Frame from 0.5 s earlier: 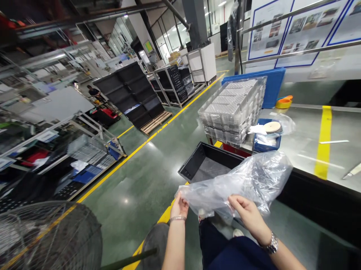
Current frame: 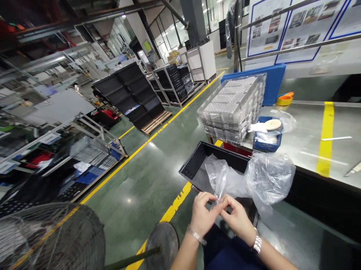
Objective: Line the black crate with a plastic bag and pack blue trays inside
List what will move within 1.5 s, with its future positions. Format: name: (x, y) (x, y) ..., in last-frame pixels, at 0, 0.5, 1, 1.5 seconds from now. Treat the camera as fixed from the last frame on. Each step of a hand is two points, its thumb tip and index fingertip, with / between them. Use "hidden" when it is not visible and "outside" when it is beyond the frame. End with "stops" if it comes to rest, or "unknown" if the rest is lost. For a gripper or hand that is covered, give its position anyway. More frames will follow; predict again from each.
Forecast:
clear plastic bag: (251, 182) (256, 183) (254, 185) (242, 184)
left hand: (217, 202)/(217, 203) (215, 208)/(219, 195) (196, 190)/(201, 194) (185, 180)/(187, 190)
right hand: (215, 205)/(223, 212) (222, 202)/(220, 205) (228, 203)/(229, 189) (229, 203)/(231, 206)

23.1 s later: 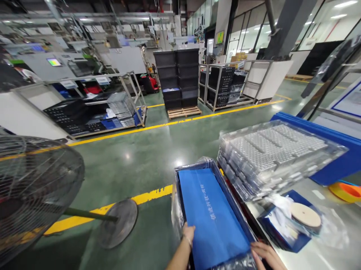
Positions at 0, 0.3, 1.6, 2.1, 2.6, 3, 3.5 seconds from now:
clear molded plastic tray: (276, 146) (276, 146) hidden (233, 142) (207, 211) (208, 207) (206, 203)

